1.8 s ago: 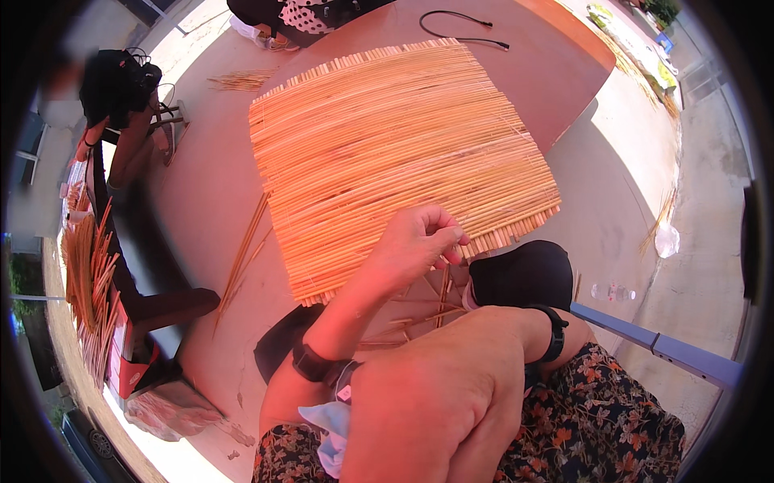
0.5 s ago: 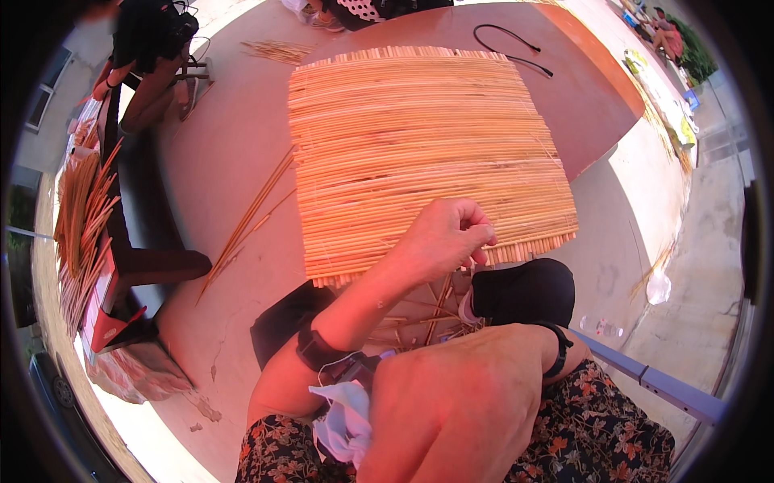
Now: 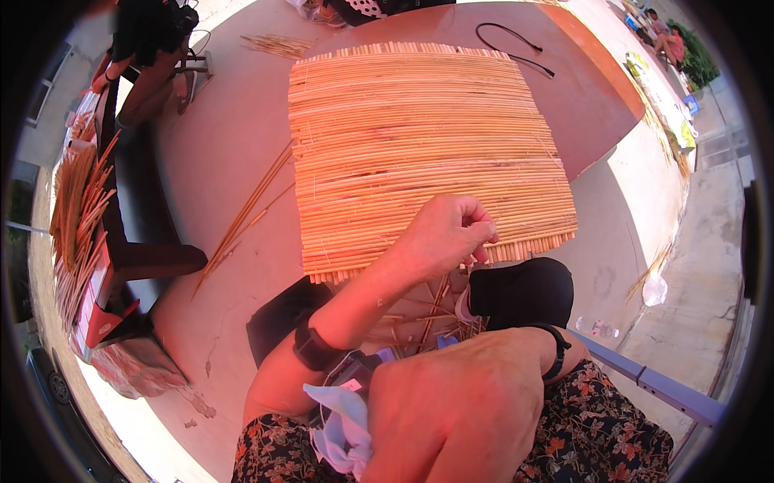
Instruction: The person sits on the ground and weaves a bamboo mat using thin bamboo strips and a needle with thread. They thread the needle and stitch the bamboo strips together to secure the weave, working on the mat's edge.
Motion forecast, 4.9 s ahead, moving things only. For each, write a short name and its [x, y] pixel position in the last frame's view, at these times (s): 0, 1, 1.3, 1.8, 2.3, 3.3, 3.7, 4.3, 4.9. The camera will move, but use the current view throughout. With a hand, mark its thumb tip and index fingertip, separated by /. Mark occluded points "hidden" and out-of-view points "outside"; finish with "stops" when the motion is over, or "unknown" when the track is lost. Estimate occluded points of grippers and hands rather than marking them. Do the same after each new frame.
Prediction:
white thread: hidden hidden hidden hidden [326, 376] [326, 373] [339, 369] [350, 376] [337, 372]

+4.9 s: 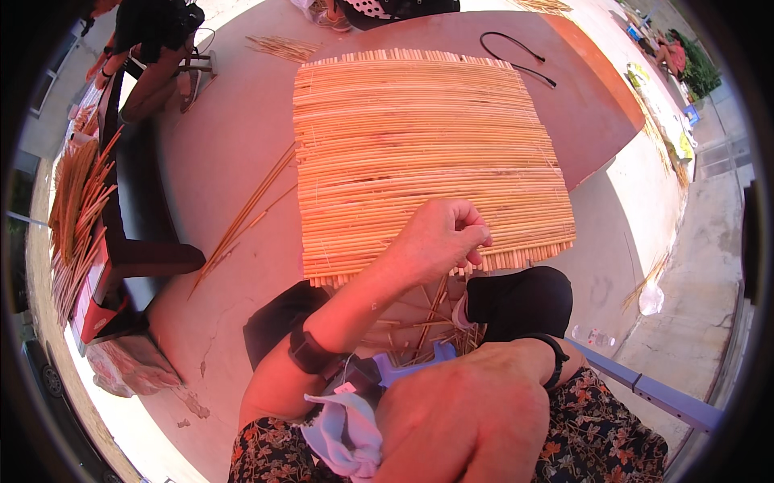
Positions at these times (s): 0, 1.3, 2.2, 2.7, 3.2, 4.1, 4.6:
thin metal sewing needle: hidden hidden [482, 181] [450, 173] [423, 147] [428, 158] [415, 156]
white thread: [345, 372] [344, 316] [473, 164] [476, 166] [439, 185] [463, 178] [446, 187]
left hand: [486, 232]/[482, 238] [461, 197]/[460, 206] [475, 198]/[469, 205] [452, 191]/[448, 194] [421, 166]/[422, 166] [428, 177]/[426, 180] [412, 166]/[420, 172]
right hand: outside [419, 288]/[414, 284] [489, 165]/[486, 177] [495, 164]/[485, 181] [459, 175]/[449, 185] [483, 181]/[484, 177] [469, 221]/[473, 211]

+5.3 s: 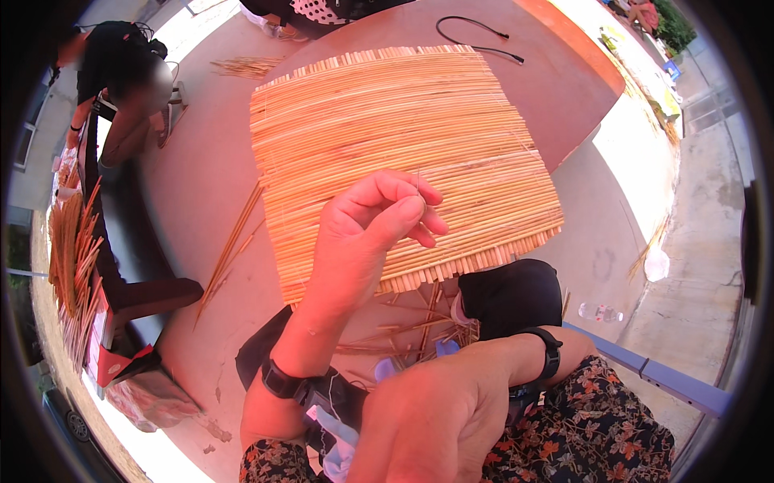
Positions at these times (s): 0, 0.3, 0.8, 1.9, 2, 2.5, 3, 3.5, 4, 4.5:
thin metal sewing needle: [420, 190] [433, 182] [431, 183] [363, 210] [371, 196] [337, 162] [385, 169] [373, 160] [394, 185] [390, 194]
white thread: [330, 392] [358, 387] [340, 407] [325, 333] [329, 342] [296, 348] [333, 450] [356, 391] [362, 272] [361, 268]
left hand: [415, 202]/[419, 205] [428, 197]/[430, 204] [423, 194]/[428, 200] [363, 231]/[364, 230] [368, 219]/[370, 213] [334, 177]/[342, 175] [380, 182]/[388, 183] [374, 177]/[381, 177] [394, 207]/[393, 205] [395, 212]/[394, 211]
right hand: outside outside outside [395, 203]/[393, 217] [401, 200]/[398, 217] [385, 260]/[388, 266] outside [435, 354]/[439, 347] [423, 196]/[428, 192] [421, 207]/[433, 214]

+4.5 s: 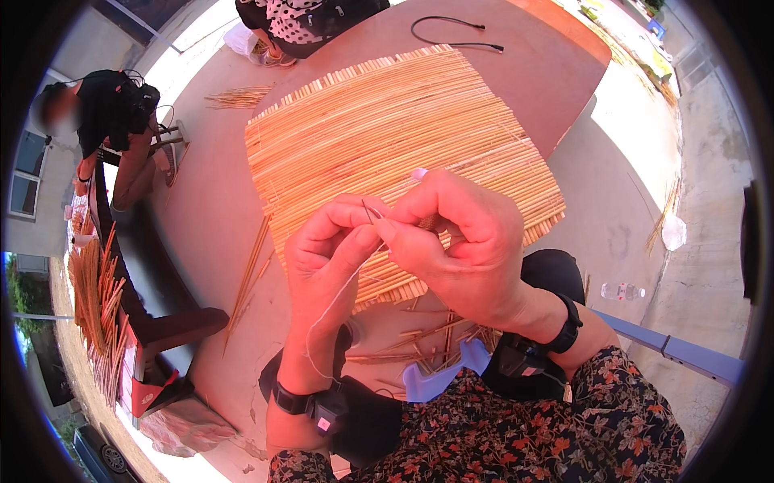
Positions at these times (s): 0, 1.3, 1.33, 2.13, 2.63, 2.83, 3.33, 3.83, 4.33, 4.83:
thin metal sewing needle: [368, 214] [363, 224] [363, 224] [363, 228] [366, 229] [367, 229] [363, 230] stops
white thread: [345, 286] [369, 223] [369, 223] [369, 225] [371, 226] [372, 225] [370, 230] stops
left hand: [374, 230]/[374, 228] [370, 241]/[368, 236] [370, 241]/[368, 236] [369, 244]/[367, 239] [374, 249]/[369, 239] [373, 250]/[372, 241] [367, 249]/[366, 240] stops
right hand: [395, 222]/[406, 228] [387, 235]/[400, 238] [386, 236]/[400, 238] [387, 236]/[403, 242] [387, 239]/[402, 241] [387, 239]/[400, 238] [389, 243]/[401, 248] stops

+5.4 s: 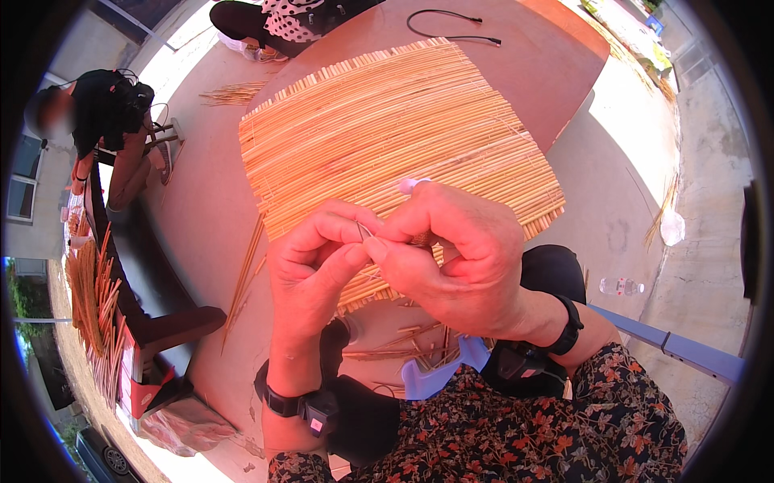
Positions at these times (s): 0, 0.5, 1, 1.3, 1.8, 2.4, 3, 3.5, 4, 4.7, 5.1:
thin metal sewing needle: [359, 232] [361, 233] [364, 229] [364, 228] [369, 261] [358, 285] [349, 227] [313, 220] [309, 213] [345, 222] [309, 220]
white thread: [366, 231] [366, 231] [368, 226] [366, 226] [361, 233] [344, 237] [364, 223] [347, 220] [349, 226] [357, 238] [358, 240]
left hand: [367, 253]/[362, 242] [367, 255]/[364, 244] [369, 254]/[367, 238] [370, 251]/[369, 238] [353, 235]/[350, 223] [311, 222]/[331, 215] [370, 243]/[364, 239] [333, 233]/[322, 205] [324, 222]/[320, 218] [365, 254]/[357, 219] [340, 235]/[332, 230]
right hand: [382, 244]/[398, 247] [382, 244]/[397, 244] [384, 237]/[392, 239] [377, 241]/[382, 239] [366, 245]/[370, 244] [353, 257]/[357, 257] [367, 233]/[359, 224] [374, 217]/[368, 224] [370, 231]/[369, 240] [379, 233]/[377, 240] [375, 231]/[366, 236]

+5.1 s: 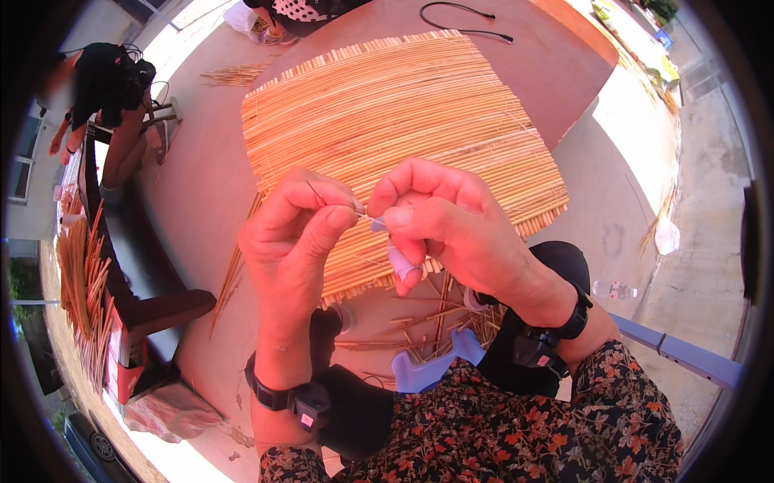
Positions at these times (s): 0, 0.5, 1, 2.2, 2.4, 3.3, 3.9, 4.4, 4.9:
thin metal sewing needle: [318, 194] [277, 170] [315, 150] [358, 143] [359, 144] [362, 144] hidden hidden [280, 170]
white thread: [370, 219] [352, 220] hidden hidden hidden [321, 468] [324, 480] outside [337, 191]
left hand: [351, 212]/[342, 207] [295, 181]/[303, 184] [337, 164]/[342, 159] [376, 154]/[378, 154] [375, 154]/[378, 154] [374, 156]/[378, 154] [331, 161]/[335, 162] [331, 164]/[334, 163] [302, 180]/[304, 163]
right hand: [391, 208]/[378, 215] [390, 230]/[388, 229] outside outside outside outside outside outside [366, 180]/[360, 184]

